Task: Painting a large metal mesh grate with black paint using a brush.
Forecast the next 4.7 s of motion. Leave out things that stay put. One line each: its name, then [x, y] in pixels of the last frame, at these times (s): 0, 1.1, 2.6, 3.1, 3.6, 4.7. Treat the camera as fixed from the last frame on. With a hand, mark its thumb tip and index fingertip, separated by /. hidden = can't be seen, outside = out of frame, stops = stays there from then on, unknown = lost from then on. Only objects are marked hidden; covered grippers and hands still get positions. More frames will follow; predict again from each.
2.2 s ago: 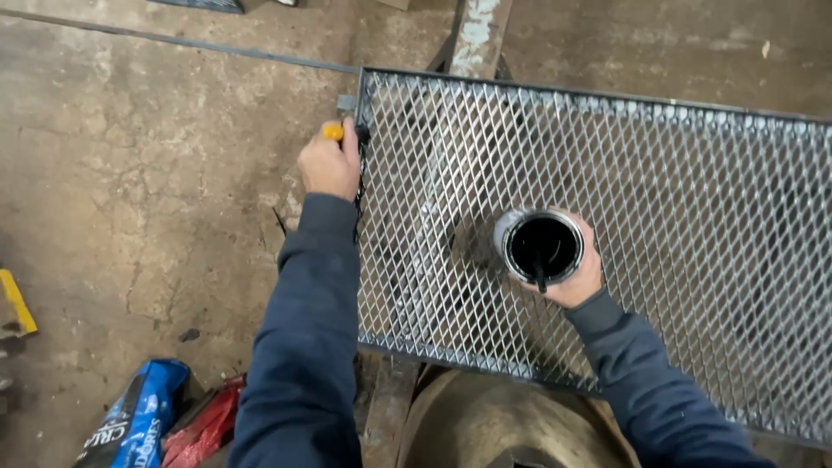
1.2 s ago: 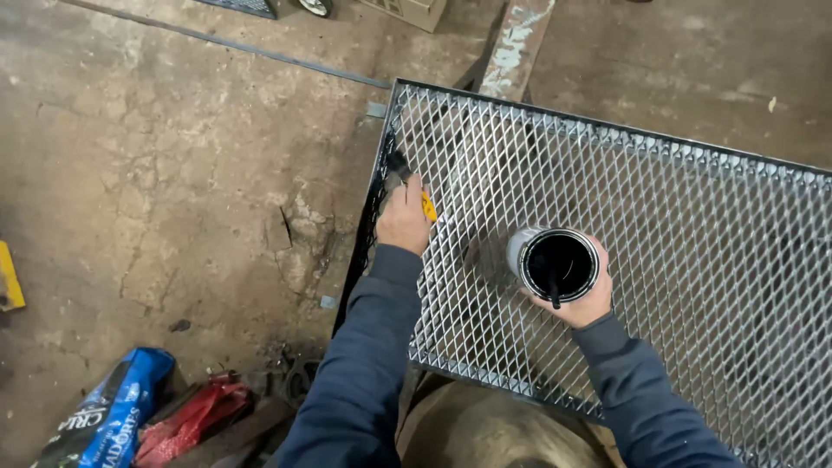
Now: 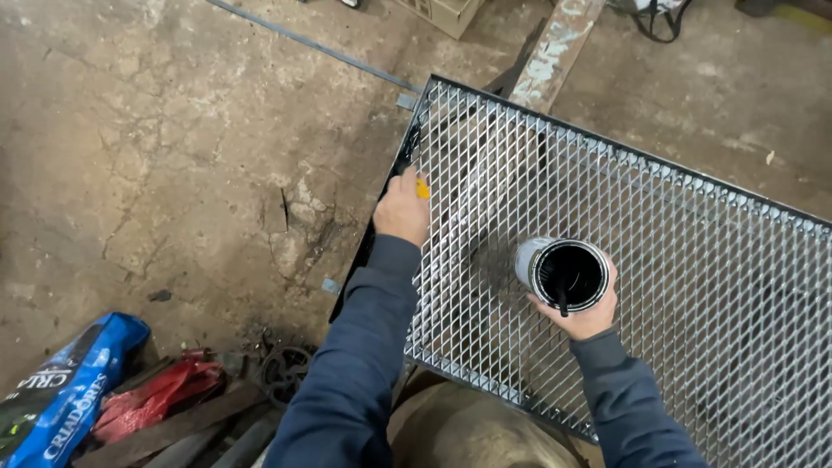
yellow-handled paintbrush: [416, 175] [426, 200] [375, 219] [387, 204] [408, 227] [402, 240]
left hand: [422, 188]/[414, 172] [435, 201]/[425, 193] [383, 215]/[371, 226] [394, 201]/[390, 200] [412, 238]/[414, 217] [407, 250]/[405, 239]
right hand: [532, 301]/[590, 252] [536, 297]/[596, 249] [536, 301]/[596, 253] [536, 296]/[602, 248] [541, 295]/[605, 248] [537, 288]/[604, 240]

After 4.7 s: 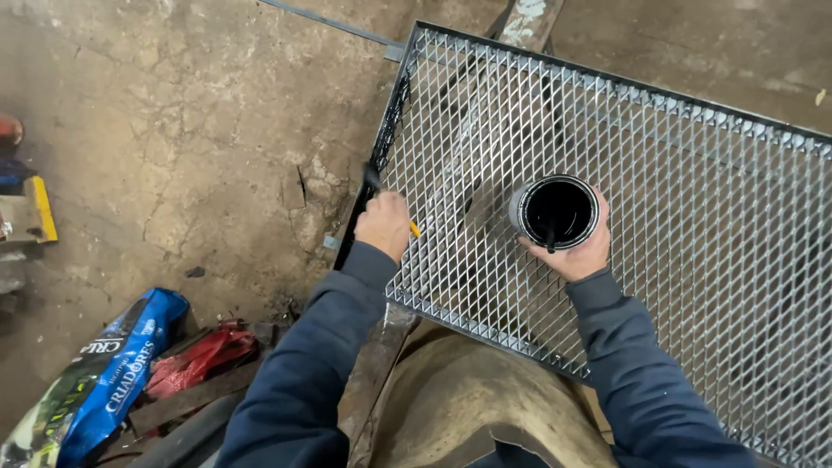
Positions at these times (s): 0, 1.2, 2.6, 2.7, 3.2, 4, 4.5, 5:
yellow-handled paintbrush: [391, 203] [557, 228] [540, 216] [508, 215] [409, 170] [405, 68] [418, 56] [423, 62]
open can of black paint: [556, 212] [553, 221] [556, 220] [556, 220] [564, 222] [561, 230] stops
left hand: [397, 212]/[395, 202] [557, 235]/[556, 217] [549, 224]/[535, 210] [515, 212]/[502, 212] [359, 167]/[382, 172] [407, 62]/[404, 62] [422, 53]/[417, 52] [426, 63]/[426, 57]
right hand: [525, 242]/[590, 186] [531, 249]/[585, 193] [531, 252]/[587, 190] [531, 250]/[587, 191] [541, 252]/[596, 193] [540, 259]/[586, 197] stops

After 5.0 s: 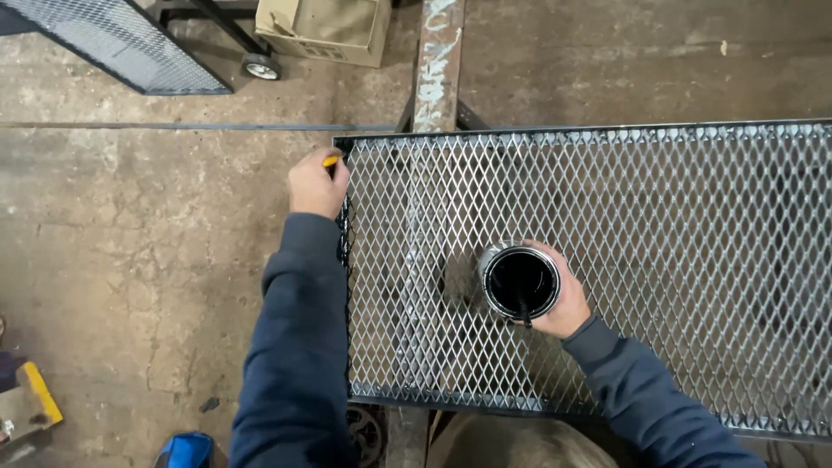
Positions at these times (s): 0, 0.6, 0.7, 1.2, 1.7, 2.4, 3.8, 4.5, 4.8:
yellow-handled paintbrush: [334, 159] [325, 151] [320, 147] [315, 156] [321, 159] [338, 176] [314, 174] [351, 206] [329, 190]
left hand: [337, 159]/[336, 152] [327, 144]/[320, 155] [327, 142]/[321, 155] [325, 150]/[316, 167] [334, 154]/[328, 161] [342, 182]/[335, 175] [319, 176]/[311, 185] [359, 216]/[354, 201] [342, 198]/[335, 186]

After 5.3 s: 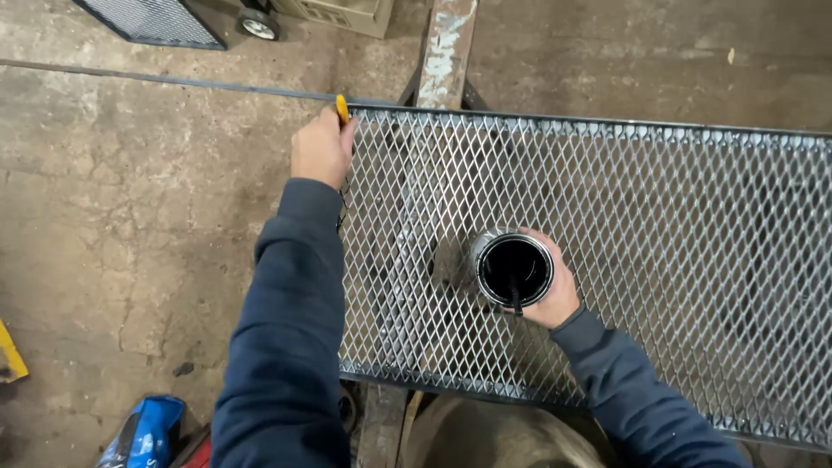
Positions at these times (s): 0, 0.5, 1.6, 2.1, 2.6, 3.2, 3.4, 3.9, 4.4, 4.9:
yellow-handled paintbrush: [343, 114] [354, 129] [332, 117] [365, 100] [333, 110] [501, 270] [504, 263] [502, 251] [498, 252] [444, 283]
open can of black paint: [514, 269] [513, 270] [514, 266] [512, 265] [517, 266] [511, 256] stops
left hand: [355, 120]/[338, 125] [359, 139]/[342, 138] [346, 118]/[331, 120] [370, 110]/[350, 108] [349, 117]/[337, 117] [501, 287]/[499, 265] [508, 278]/[502, 254] [505, 262]/[500, 242] [503, 263]/[498, 243] [411, 280]/[427, 280]
right hand: [496, 302]/[523, 236] [494, 298]/[527, 230] [497, 301]/[529, 229] [499, 292]/[522, 232] [502, 293]/[530, 231] [501, 281]/[530, 218] [503, 282]/[533, 218] [500, 282]/[532, 215] [502, 280]/[532, 215] [501, 287]/[533, 217]

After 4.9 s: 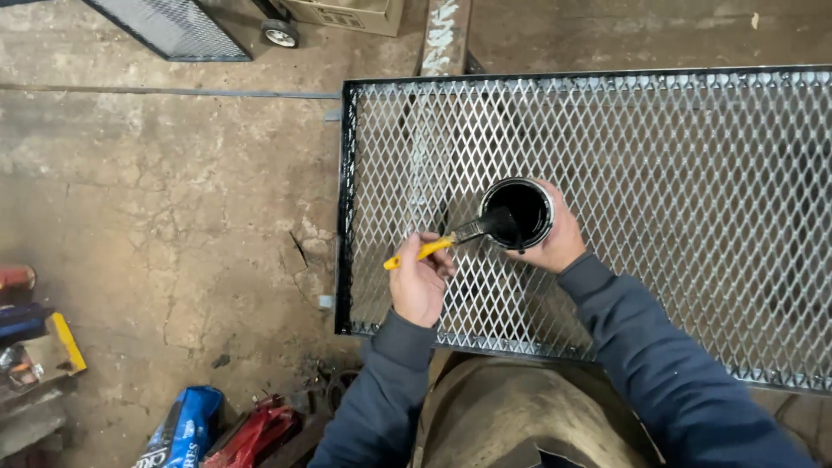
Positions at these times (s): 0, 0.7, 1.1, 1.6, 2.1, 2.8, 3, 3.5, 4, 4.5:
yellow-handled paintbrush: [445, 242] [316, 321] [340, 314] [337, 320] [340, 294] [337, 293] [334, 280] [337, 272] [349, 280] [348, 279]
left hand: [413, 239]/[428, 240] [320, 320]/[314, 313] [348, 310]/[343, 307] [342, 313]/[337, 310] [346, 291]/[340, 288] [340, 294]/[327, 297] [339, 286]/[327, 290] [344, 275]/[334, 280] [348, 280]/[346, 274] [348, 287]/[337, 291]
right hand: [504, 250]/[534, 179] [510, 244]/[554, 179] [510, 245]/[555, 179] [509, 246]/[552, 181] [504, 247]/[549, 180] [501, 247]/[546, 178] stops

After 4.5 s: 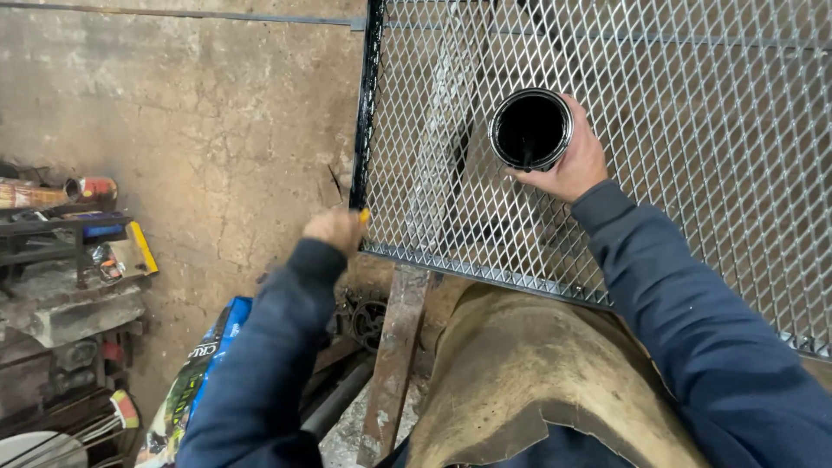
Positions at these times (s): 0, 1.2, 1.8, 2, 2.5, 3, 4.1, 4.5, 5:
yellow-handled paintbrush: [361, 217] [375, 219] [370, 200] [379, 152] [378, 130] [376, 50] outside [383, 45] [386, 33]
open can of black paint: [530, 130] [529, 131] [530, 132] [530, 132] [535, 136] [534, 133] [534, 142] stops
left hand: [361, 225]/[351, 229] [374, 216]/[371, 215] [375, 198]/[369, 195] [378, 158]/[368, 161] [372, 131]/[370, 132] [374, 64]/[376, 63] outside [384, 55]/[384, 47] [396, 49]/[388, 45]

